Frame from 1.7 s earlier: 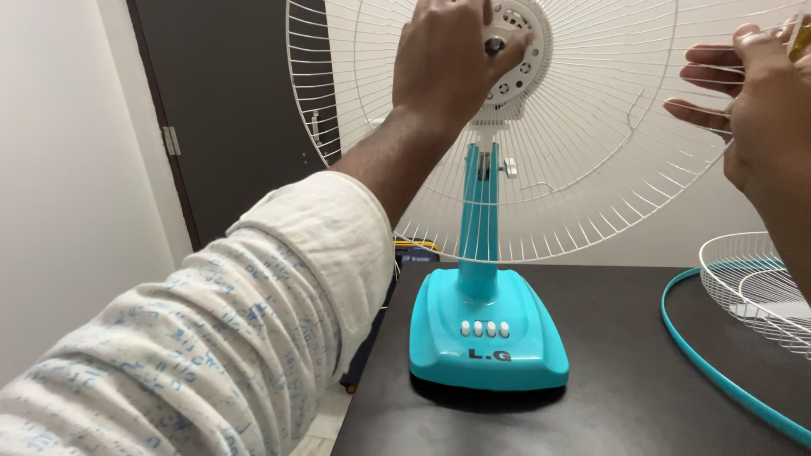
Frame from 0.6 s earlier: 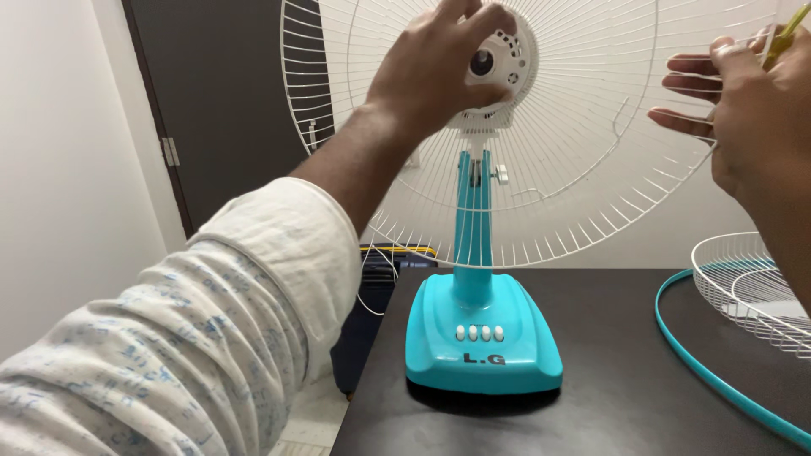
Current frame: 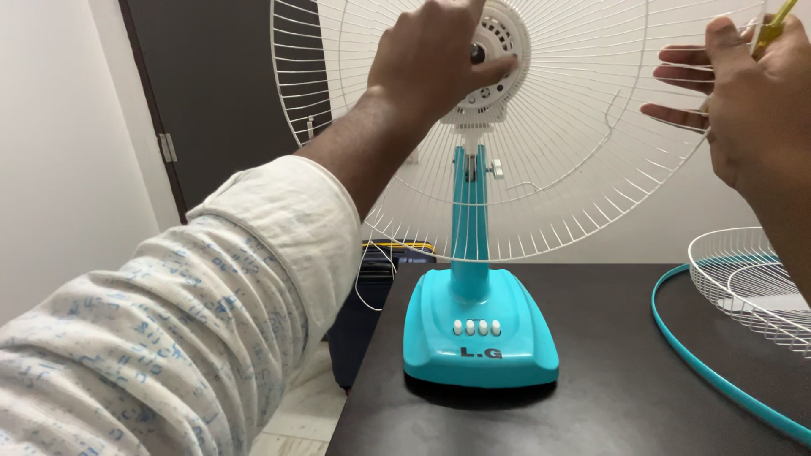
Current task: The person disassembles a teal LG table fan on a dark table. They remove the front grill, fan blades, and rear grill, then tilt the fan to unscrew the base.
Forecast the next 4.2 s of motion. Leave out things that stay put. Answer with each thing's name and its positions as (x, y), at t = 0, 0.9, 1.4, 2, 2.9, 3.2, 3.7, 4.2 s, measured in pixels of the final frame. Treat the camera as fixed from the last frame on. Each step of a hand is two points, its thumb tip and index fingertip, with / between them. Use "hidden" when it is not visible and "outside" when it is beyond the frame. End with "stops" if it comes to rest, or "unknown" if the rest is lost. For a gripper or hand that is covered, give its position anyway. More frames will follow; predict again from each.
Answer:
yellow-handled screwdriver: (770, 32) (750, 36) (740, 36) (749, 31) (760, 33) (763, 35) (764, 43) (778, 43)
left hand: (511, 65)/(478, 14) (457, 90)/(498, 56) (464, 91)/(487, 38) (489, 86)/(476, 8) (486, 86)/(481, 30) (496, 71)/(461, 23) (476, 95)/(493, 28) (496, 62)/(451, 25)
right hand: (721, 32)/(715, 39) (698, 31)/(708, 34) (687, 38)/(704, 38) (684, 39)/(708, 36) (692, 40)/(718, 40) (694, 37)/(721, 28) (705, 34)/(726, 36) (733, 27)/(740, 37)

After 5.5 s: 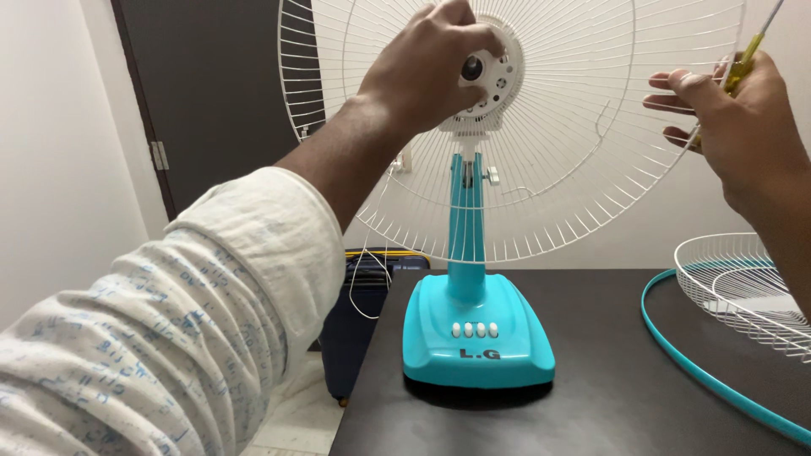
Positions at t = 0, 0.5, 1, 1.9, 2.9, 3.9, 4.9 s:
yellow-handled screwdriver: (741, 66) (740, 66) (737, 68) (724, 76) (716, 85) (707, 89) (707, 90)
left hand: (482, 93)/(492, 50) (482, 100)/(487, 47) (493, 94)/(488, 23) (483, 94)/(484, 44) (484, 93)/(484, 34) (493, 89)/(470, 27) (483, 85)/(475, 45)
right hand: (683, 75)/(697, 72) (683, 73)/(703, 65) (682, 67)/(697, 66) (664, 95)/(691, 81) (659, 100)/(684, 84) (656, 104)/(678, 87) (654, 106)/(675, 90)

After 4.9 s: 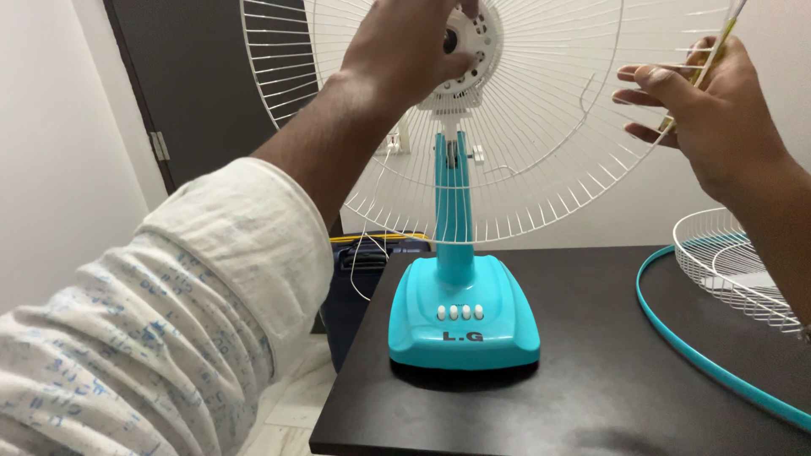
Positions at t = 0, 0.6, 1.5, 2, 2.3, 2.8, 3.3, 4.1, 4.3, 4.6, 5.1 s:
yellow-handled screwdriver: (716, 51) (707, 66) (701, 68) (704, 72) (705, 75) (706, 69) (709, 69) (708, 64) (705, 68) (704, 68) (699, 73)
left hand: (476, 58)/(466, 14) (474, 62)/(454, 11) (448, 71)/(431, 21) (456, 75)/(438, 18) (463, 73)/(441, 21) (470, 65)/(444, 18) (472, 73)/(457, 7) (468, 74)/(453, 2) (460, 75)/(450, 10) (473, 61)/(444, 23) (468, 71)/(447, 22)
right hand: (658, 71)/(681, 53) (655, 78)/(677, 64) (649, 86)/(671, 68) (646, 89)/(671, 70) (648, 90)/(669, 73) (654, 84)/(676, 61) (656, 84)/(680, 61) (652, 80)/(679, 61) (650, 82)/(678, 63) (648, 84)/(676, 60) (639, 89)/(675, 60)

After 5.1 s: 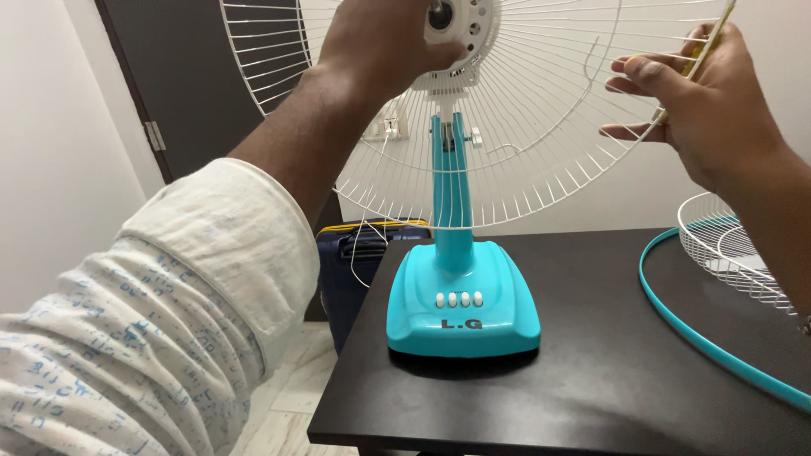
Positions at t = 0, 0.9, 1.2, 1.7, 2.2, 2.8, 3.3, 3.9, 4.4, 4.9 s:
white plastic locking nut: (441, 16) (442, 16) (437, 24) (441, 2) (439, 19) (192, 20) (185, 131) (548, 129) (638, 196) (633, 204)
white wire rear grill: (447, 20) (449, 19) (442, 26) (447, 18) (447, 28) (447, 12) (506, 44) outside outside outside
yellow-handled screwdriver: (708, 44) (709, 38) (711, 23) outside outside outside outside outside outside outside
left hand: (462, 51)/outside (455, 55)/outside (461, 52)/outside (469, 14)/outside (451, 43)/outside outside (230, 105)/(186, 100) (621, 111)/(557, 99) (690, 205)/(640, 187) (660, 217)/(629, 194)
right hand: (643, 64)/(683, 32) (658, 59)/(679, 34) (655, 49)/(677, 30) (672, 23)/(686, 16) (679, 14)/(696, 7) outside (780, 37)/(772, 38) outside outside outside

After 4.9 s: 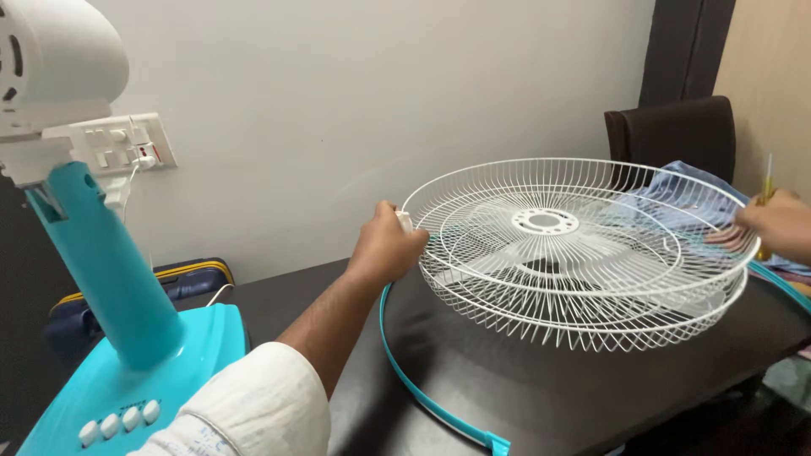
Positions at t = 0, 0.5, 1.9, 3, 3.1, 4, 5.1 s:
white plastic locking nut: (404, 223) (437, 205) (624, 236) (613, 250) stops
white wire rear grill: (546, 222) (552, 237) (551, 245) stops
yellow-handled screwdriver: (765, 203) (779, 194) (654, 187) (682, 146) (684, 143) (483, 371) (588, 302)
teal table fan body with white motor: (120, 285) (120, 285) (120, 285) (120, 285) (120, 285) (120, 285) (148, 301)
teal plastic grill rim ring: (395, 365) (395, 365) (395, 365) (395, 365) (395, 365) (395, 365) (480, 293)
left hand: (417, 237)/(395, 215) (459, 215)/(426, 195) (499, 247)/(482, 216) (426, 226)/(415, 209) (412, 241)/(404, 223) (182, 455)/(189, 420) (184, 211)/(148, 211)
right hand: (737, 217)/(739, 230) (728, 217)/(750, 226) (626, 232)/(653, 224) (630, 199)/(621, 195) (629, 205)/(614, 204) (454, 422)/(478, 407) (561, 331)/(568, 311)

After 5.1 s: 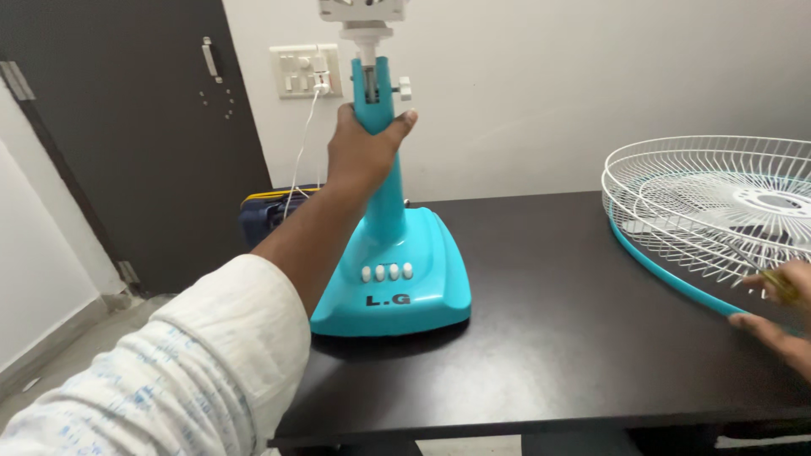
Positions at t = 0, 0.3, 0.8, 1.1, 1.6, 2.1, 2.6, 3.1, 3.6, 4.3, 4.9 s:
yellow-handled screwdriver: (776, 282) (721, 300) (695, 291) (687, 287) (729, 268) (710, 283) (710, 283) (709, 282) (706, 279) (713, 276) (705, 225)
teal table fan body with white motor: (384, 184) (379, 187) (347, 178) (349, 183) (347, 190) (382, 209) (395, 211) (407, 210) stops
teal plastic grill rim ring: (634, 253) (631, 258) (601, 217) hidden hidden hidden hidden hidden hidden hidden hidden
left hand: (411, 113)/(372, 114) (396, 125)/(370, 111) (395, 129)/(381, 99) (416, 151)/(405, 107) (413, 214)/(419, 173) (423, 246)/(433, 211) (442, 249)/(447, 213) (447, 247)/(458, 212) (440, 252)/(471, 210) (433, 286)/(436, 261) (356, 184)/(333, 159)
right hand: (729, 308)/(743, 288) (684, 329)/(699, 314) (676, 323)/(684, 301) (661, 319)/(675, 291) (676, 279)/(687, 281) (669, 290)/(677, 302) (666, 287)/(675, 303) (664, 284)/(675, 299) (666, 283)/(683, 303) (668, 282)/(688, 300) (651, 221)/(672, 227)

